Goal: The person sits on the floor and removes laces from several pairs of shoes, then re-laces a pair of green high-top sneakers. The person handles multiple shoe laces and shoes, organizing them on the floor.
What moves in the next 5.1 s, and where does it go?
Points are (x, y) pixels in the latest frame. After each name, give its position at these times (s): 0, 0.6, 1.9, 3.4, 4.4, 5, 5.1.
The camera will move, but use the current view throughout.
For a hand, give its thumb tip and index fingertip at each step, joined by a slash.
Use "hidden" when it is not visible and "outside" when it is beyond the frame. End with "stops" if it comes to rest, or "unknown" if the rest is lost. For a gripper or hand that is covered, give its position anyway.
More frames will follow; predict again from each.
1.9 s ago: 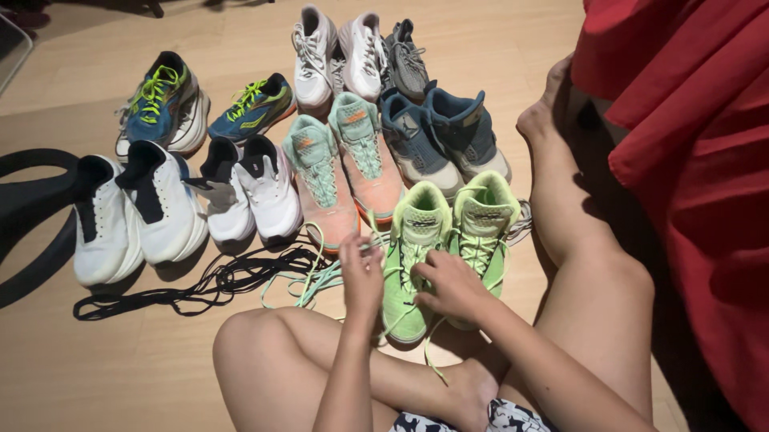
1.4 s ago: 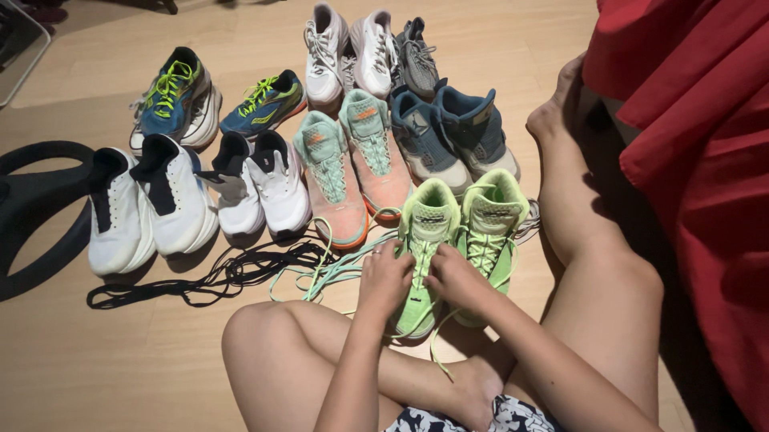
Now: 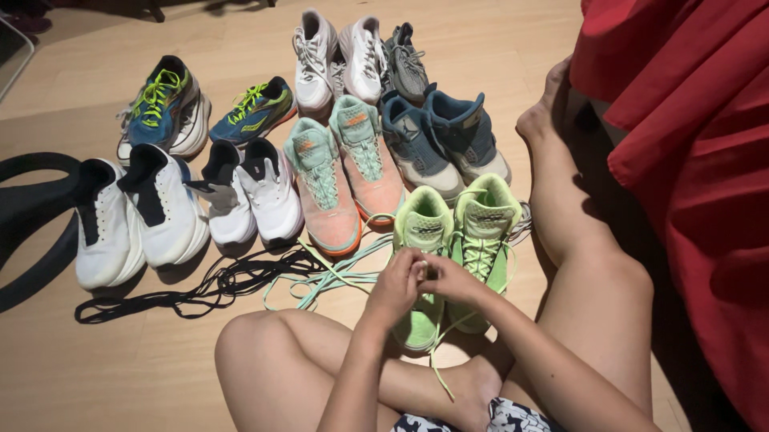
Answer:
lime green shoelace: (421, 265) (418, 270) (424, 269) (414, 272) (388, 278) (417, 271) (417, 272)
left hand: (418, 265)/(418, 258) (414, 256)/(418, 249) (414, 290)/(408, 288) (389, 266)/(381, 256) (311, 249)/(304, 242) (407, 281)/(402, 275) (398, 269)/(392, 267)
right hand: (416, 287)/(408, 269) (425, 288)/(416, 267) (435, 277)/(435, 272) (435, 285)/(425, 272) (440, 284)/(423, 272) (419, 292)/(426, 281) (418, 288)/(425, 281)

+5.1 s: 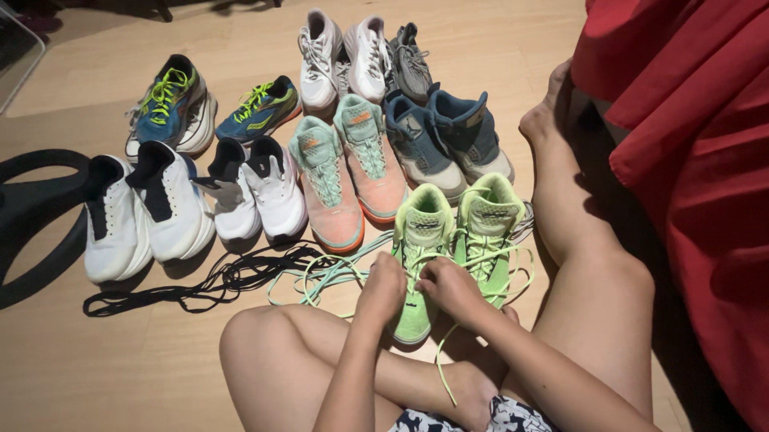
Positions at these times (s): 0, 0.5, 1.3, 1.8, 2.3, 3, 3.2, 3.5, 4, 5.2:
lime green shoelace: (417, 270) (416, 270) (421, 262) (453, 263) (463, 227) (418, 272) (419, 271) (416, 265) (414, 274) (388, 301)
left hand: (398, 267)/(393, 264) (408, 291)/(402, 264) (413, 296)/(406, 266) (435, 283)/(436, 278) (466, 233)/(467, 199) (405, 291)/(405, 290) (405, 288)/(408, 286) (404, 292)/(402, 285) (396, 292)/(397, 289) (393, 296)/(391, 289)
right hand: (418, 286)/(425, 279) (421, 280)/(425, 277) (439, 271)/(434, 248) (541, 220)/(535, 212) (443, 266)/(440, 267) (428, 302)/(420, 294) (432, 298)/(430, 293) (429, 294)/(423, 283) (421, 313)/(426, 277) (402, 282)/(404, 282)

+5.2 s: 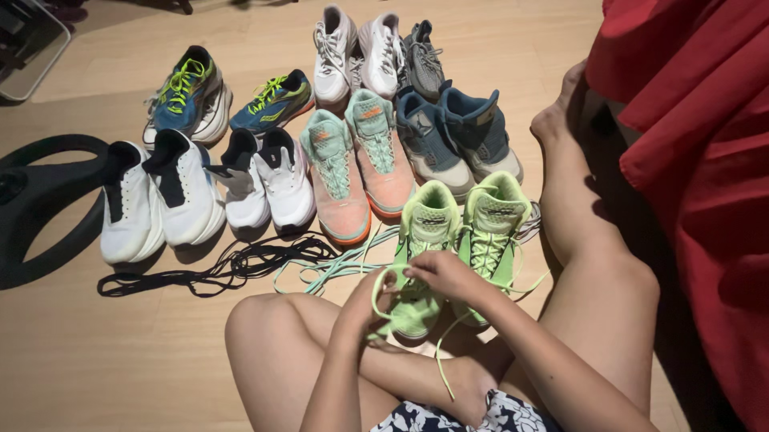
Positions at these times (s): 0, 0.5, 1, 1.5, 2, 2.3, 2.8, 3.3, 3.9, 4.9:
lime green shoelace: (394, 293) (419, 315) (428, 306) (407, 295) (356, 298) (399, 305) (363, 267) (340, 242) (409, 258) (409, 258)
left hand: (399, 288)/(397, 281) (408, 284)/(409, 291) (386, 277)/(385, 262) (403, 277)/(406, 278) (340, 250)/(339, 242) (388, 288)/(392, 279) (346, 243)/(357, 255) (312, 243)/(313, 274) (448, 259)/(441, 254) (464, 227)/(453, 217)
right hand: (408, 275)/(410, 275) (429, 295)/(411, 276) (416, 283)/(414, 279) (442, 269)/(415, 246) (438, 270)/(421, 262) (436, 270)/(419, 262) (433, 271)/(421, 259) (430, 268)/(428, 258) (512, 258)/(523, 253) (492, 251)/(500, 235)

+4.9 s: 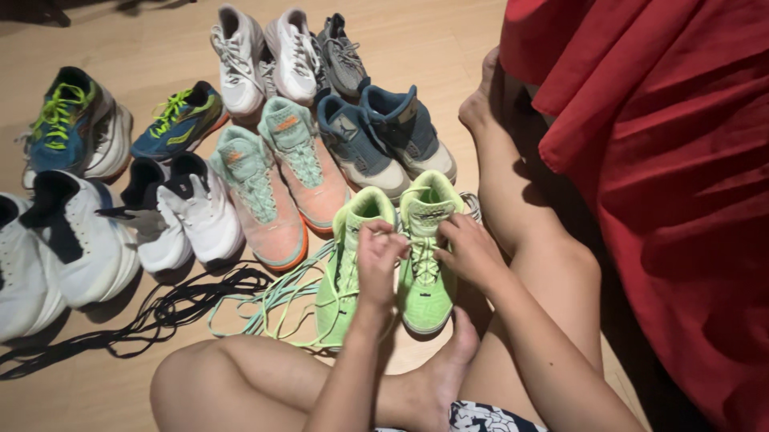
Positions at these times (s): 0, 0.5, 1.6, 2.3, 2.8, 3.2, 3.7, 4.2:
lime green shoelace: (421, 256) (392, 258) (455, 250) (485, 265) (453, 254) (439, 261) (438, 258) (424, 262)
left hand: (405, 237)/(394, 228) (276, 239)/(293, 251) (442, 239)/(442, 232) (454, 268)/(452, 265) (439, 269)/(441, 267) (427, 259)/(427, 263) (442, 257)/(443, 265) (406, 235)/(404, 258)
right hand: (438, 255)/(444, 238) (445, 253)/(449, 244) (457, 246)/(461, 260) (492, 229)/(487, 223) (455, 227)/(459, 208) (456, 221)/(456, 197) stops

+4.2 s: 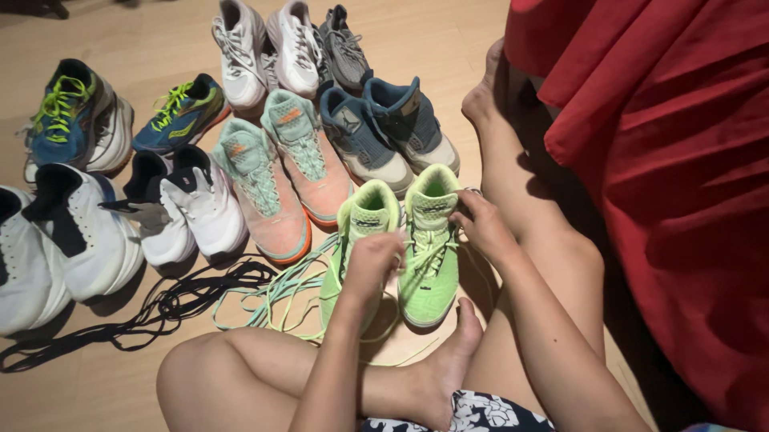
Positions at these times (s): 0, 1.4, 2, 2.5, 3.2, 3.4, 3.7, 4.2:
lime green shoelace: (423, 256) (401, 250) (438, 245) (427, 257) (443, 247) (440, 247) (428, 255) (429, 254)
left hand: (405, 228)/(404, 252) (373, 239)/(379, 234) (442, 256)/(434, 253) (400, 250)/(404, 243) (417, 251)/(409, 247) (419, 247)/(410, 243) (406, 249)/(398, 237) (328, 232)/(318, 238)
right hand: (453, 215)/(452, 193) (470, 214)/(459, 195) (469, 218)/(471, 206) (439, 255)/(444, 249) (503, 207)/(493, 212) (505, 207)/(491, 220) (493, 214)/(493, 231) (496, 208)/(507, 201)

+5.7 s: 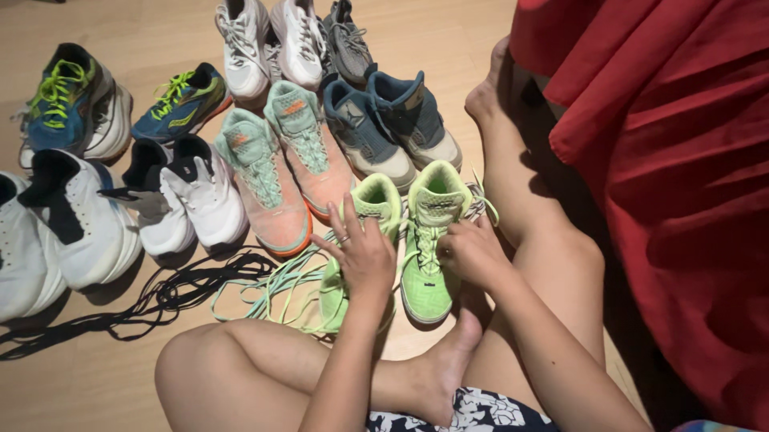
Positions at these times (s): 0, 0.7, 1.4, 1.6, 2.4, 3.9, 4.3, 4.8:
lime green shoelace: (424, 248) (434, 245) (438, 250) (438, 256) (437, 254) (431, 243) (438, 251) (434, 257)
left hand: (378, 234)/(373, 230) (433, 267)/(433, 265) (458, 303)/(440, 305) (440, 299)/(427, 308) (426, 252)/(417, 258) (432, 267)/(425, 259) (428, 265)/(423, 255) (384, 248)/(387, 250)
right hand: (443, 263)/(443, 255) (446, 219)/(451, 192) (447, 217)/(455, 194) (446, 217)/(454, 194) (450, 219)/(455, 196) (441, 257)/(444, 244) (451, 258)/(450, 258) (472, 233)/(477, 241)

